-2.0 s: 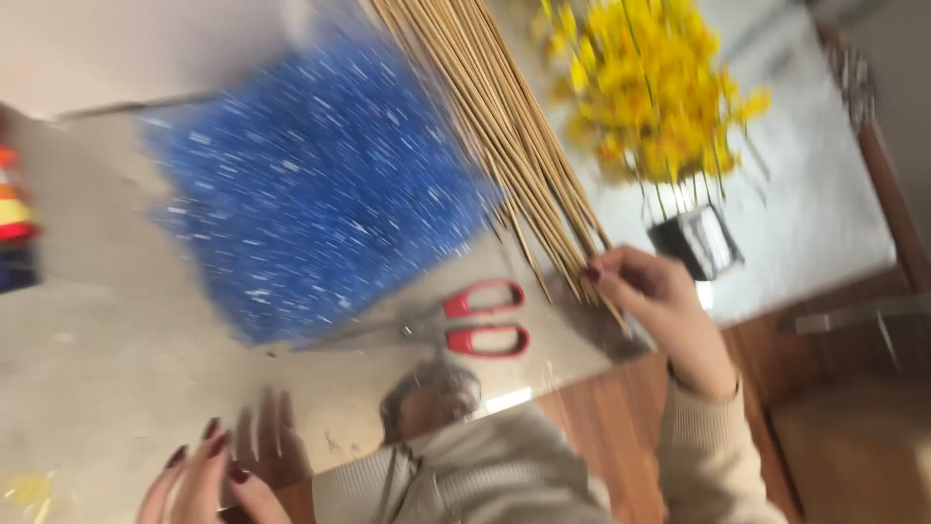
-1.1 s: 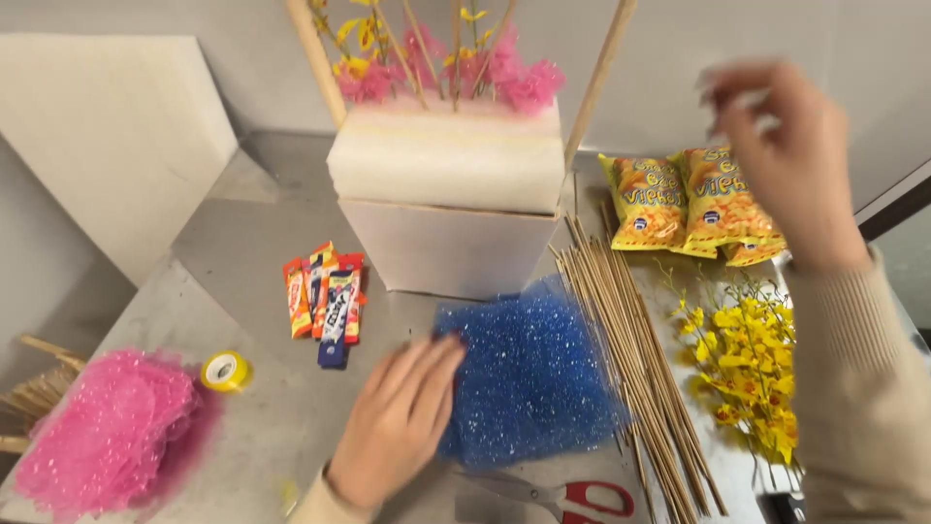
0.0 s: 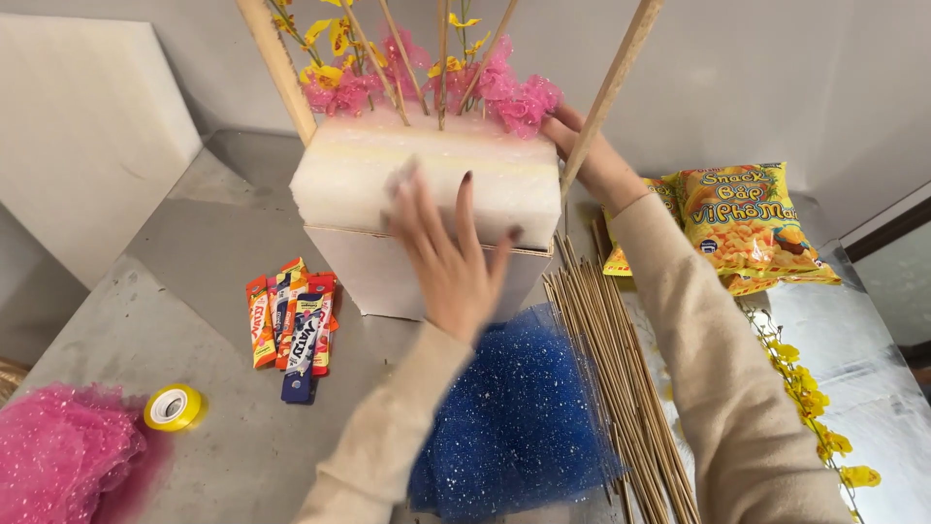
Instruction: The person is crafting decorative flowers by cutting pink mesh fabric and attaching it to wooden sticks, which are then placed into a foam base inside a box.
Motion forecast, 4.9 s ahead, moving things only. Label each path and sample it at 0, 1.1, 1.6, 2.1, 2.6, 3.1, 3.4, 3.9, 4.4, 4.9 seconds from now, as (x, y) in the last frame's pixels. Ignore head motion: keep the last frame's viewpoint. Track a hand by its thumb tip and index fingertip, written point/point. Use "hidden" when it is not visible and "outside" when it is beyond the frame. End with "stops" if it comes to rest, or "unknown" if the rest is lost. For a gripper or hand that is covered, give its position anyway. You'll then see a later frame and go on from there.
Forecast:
white box with foam block: (425, 221) (444, 197) (405, 191) (398, 187) (418, 208) (414, 219) (411, 223) (417, 214) (419, 209) (410, 209)
yellow orchid stem: (298, 41) (298, 41) (298, 41) (298, 41) (298, 41) (298, 41) (298, 41) (298, 41) (298, 41) (609, 105)
left hand: (517, 232)/(465, 181) (424, 268)/(386, 191) (341, 246)/(321, 209) (481, 281)/(400, 247) (378, 266)/(323, 227) (343, 261)/(321, 246) (330, 239)/(261, 217) (327, 209)/(284, 194) (324, 210)/(300, 198) (449, 269)/(443, 230)
right hand: (530, 117)/(511, 106) (523, 157)/(544, 160) (537, 154)/(535, 150) (503, 100)/(496, 105) (534, 186)/(531, 193) (510, 265)/(530, 230) (545, 227)/(556, 187) (511, 233)/(536, 200) (508, 222)/(534, 219) (575, 157)/(578, 142)

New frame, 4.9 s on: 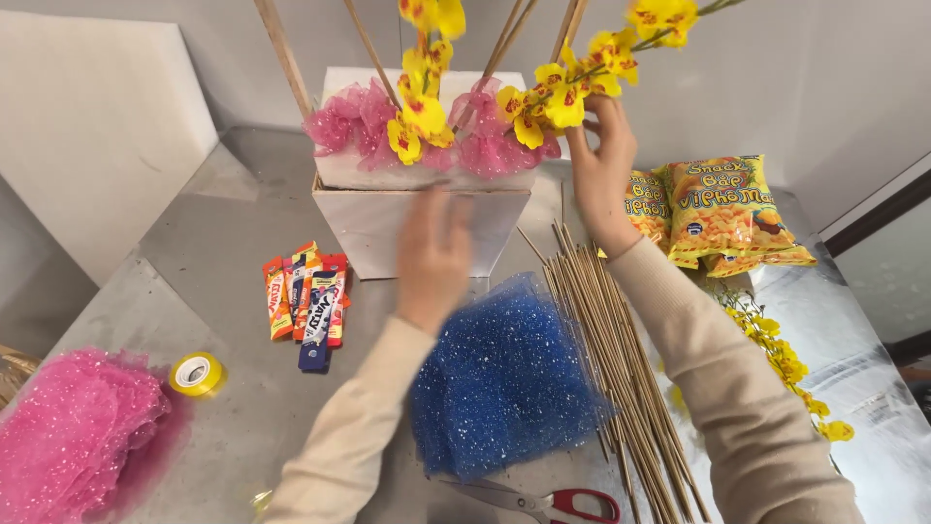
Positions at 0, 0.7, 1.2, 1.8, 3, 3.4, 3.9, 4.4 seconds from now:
yellow orchid stem: (596, 70) (620, 70) (631, 68) (767, 200) (877, 394) hidden hidden hidden
yellow orchid stem: (550, 99) (550, 99) (550, 99) (550, 99) (550, 99) (550, 99) (559, 80) (585, 88)
left hand: (458, 218)/(453, 183) (514, 185)/(542, 149) (510, 194)/(548, 150) (526, 248)/(602, 202) (790, 423)/(788, 386) (711, 255)/(723, 207) (515, 179)/(514, 137) (517, 168)/(513, 152)
right hand: (568, 120)/(571, 107) (572, 115)/(569, 122) (582, 110)/(578, 112) (665, 238)/(679, 252) (812, 406)/(836, 382) (744, 239)/(744, 225) (544, 133)/(532, 103) (569, 125)/(566, 125)

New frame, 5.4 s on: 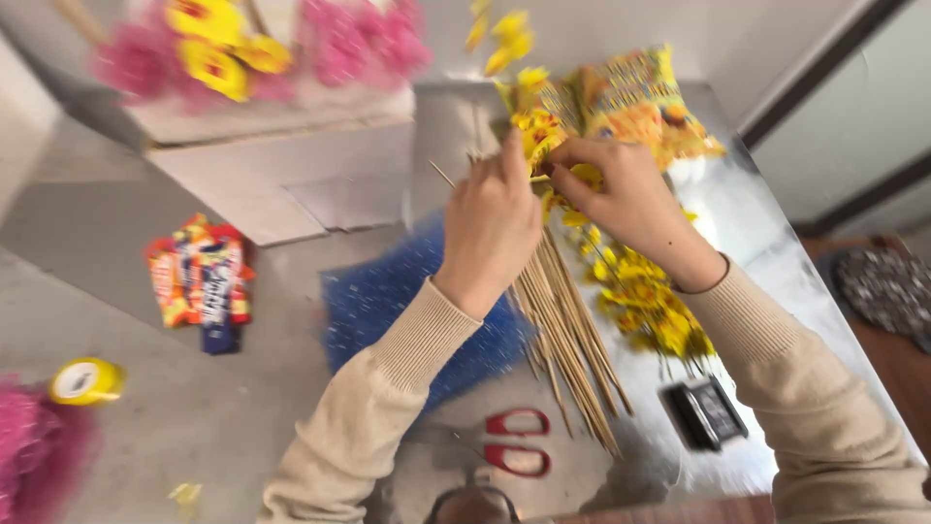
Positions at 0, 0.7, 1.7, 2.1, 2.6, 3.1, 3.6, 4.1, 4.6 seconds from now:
yellow orchid stem: (527, 109) (685, 258) hidden hidden hidden hidden hidden hidden hidden
yellow orchid stem: (215, 41) hidden (190, 21) (209, 7) outside outside (650, 192) (679, 266) hidden
bunch of yellow orchids: (647, 298) (647, 298) (647, 298) (647, 298) (647, 298) (647, 298) (647, 298) (647, 298) (699, 290)
left hand: (518, 187)/(512, 131) (681, 302)/(676, 281) (256, 183)/(239, 140) (258, 146)/(242, 95) (250, 135)/(254, 112) (248, 155)/(229, 112) (622, 260)/(635, 209) (657, 321)/(685, 283) (650, 315)/(614, 275)
right hand: (549, 170)/(546, 172) (711, 288)/(715, 280) (202, 56)/(180, 2) (210, 35)/(226, 46) (225, 15)/(250, 40) outside (671, 218)/(662, 193) (694, 300)/(697, 299) (716, 256)/(739, 245)

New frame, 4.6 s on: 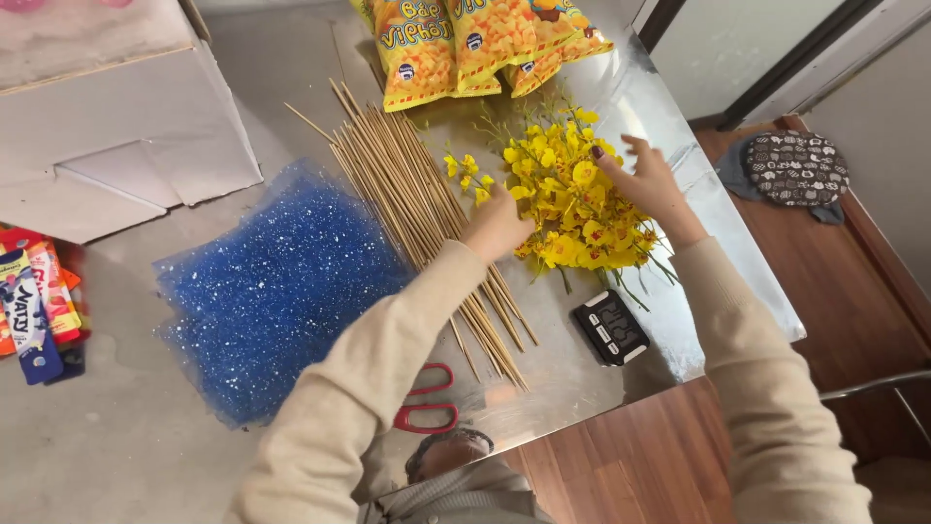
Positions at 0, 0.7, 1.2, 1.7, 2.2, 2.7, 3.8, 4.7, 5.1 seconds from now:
bunch of yellow orchids: (575, 196) (628, 167) (638, 183) (647, 183) (645, 205) stops
pink mesh flower: outside outside outside outside outside outside outside (213, 140) (269, 258)
left hand: (535, 232)/(499, 195) (641, 230)/(605, 176) (631, 228)/(589, 191) (645, 232)/(604, 209) (314, 48)/outside (107, 78)/(63, 4) (152, 103)/(94, 5) (152, 57)/outside (209, 228)/(246, 165)
right hand: (596, 157)/(621, 142) (610, 175)/(649, 114) (630, 164)/(671, 143) (703, 134)/(692, 156) (522, 7)/outside outside outside outside/(128, 11) (308, 258)/(303, 266)

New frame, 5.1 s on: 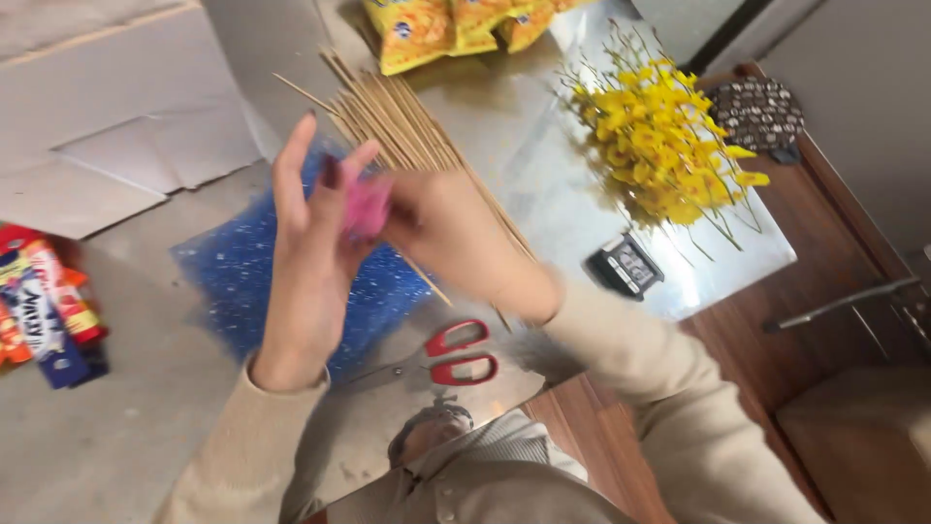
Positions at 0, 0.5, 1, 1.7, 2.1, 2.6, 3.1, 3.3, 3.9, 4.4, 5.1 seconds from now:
yellow orchid sprig: (735, 167) (735, 167) (735, 167) (738, 170) (765, 131) (712, 173) hidden hidden hidden hidden hidden
pink mesh flower: (367, 207) (418, 315) (448, 351) (547, 359) (543, 349) (540, 352) (501, 359) (439, 390) outside (280, 513) (359, 518)
short wooden stick: hidden hidden (464, 326) (524, 337) (523, 333) (521, 333) (499, 340) (447, 375) (361, 426) (345, 431) (345, 431)
left hand: (322, 173)/(313, 117) (397, 286)/(402, 260) (450, 319)/(453, 286) (554, 313)/(569, 341) (548, 304)/(564, 328) (545, 306)/(562, 330) (498, 315)/(535, 322) (424, 355)/(467, 334) (289, 519)/(248, 466) outside/(277, 471) (373, 519)/(330, 501)
right hand: (379, 213)/(377, 221) (438, 315)/(426, 291) (488, 324)/(479, 308) (754, 198)/(747, 179) (793, 173)/(783, 178) (706, 208)/(722, 196) (720, 236)/(732, 217) (507, 381)/(505, 352) (385, 432)/(376, 431) (324, 497)/(322, 488) (389, 510)/(397, 506)

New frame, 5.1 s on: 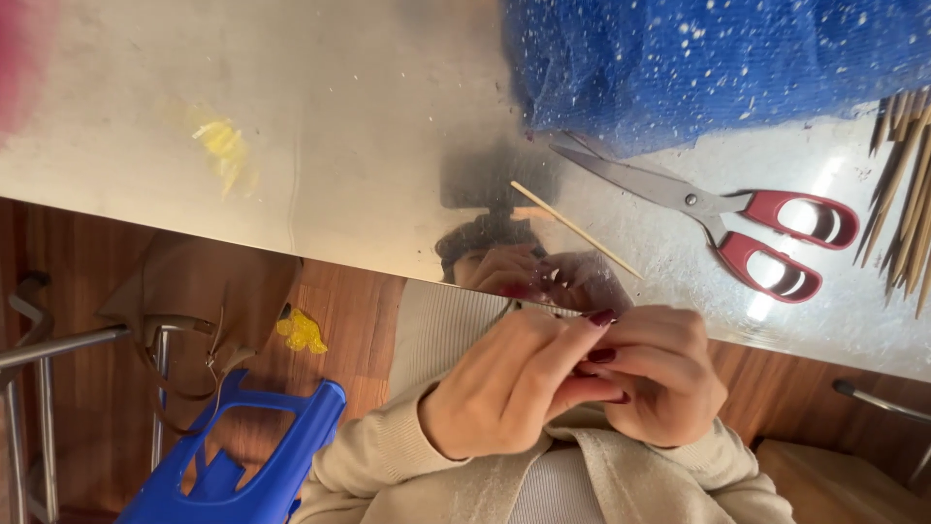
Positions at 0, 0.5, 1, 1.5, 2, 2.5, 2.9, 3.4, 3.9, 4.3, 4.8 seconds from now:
pink mesh flower: (589, 364) (580, 393) (601, 394) (577, 333) (574, 315) (577, 303) stops
red-handled scissors: (713, 208) (713, 208) (713, 208) (731, 231) (790, 308) (692, 412) (669, 404) (659, 404) (647, 393) (644, 391) (636, 388)
left hand: (615, 383)/(599, 332) (587, 386)/(626, 339) (595, 394)/(640, 386) (574, 317)/(604, 285) (582, 311)/(594, 266) (572, 303)/(576, 256) (565, 301)/(576, 257) (561, 298)/(572, 255) (567, 311)/(574, 261) (568, 314)/(545, 247) (568, 319)/(584, 262)
right hand: (606, 370)/(604, 366) (636, 358)/(641, 352) (663, 332)/(649, 323) (784, 275)/(823, 235) (793, 381)/(817, 330) (681, 411)/(727, 404) (647, 409)/(702, 397) (635, 407)/(686, 393) (620, 401)/(672, 388) (617, 399)/(672, 387) (603, 396)/(655, 378)

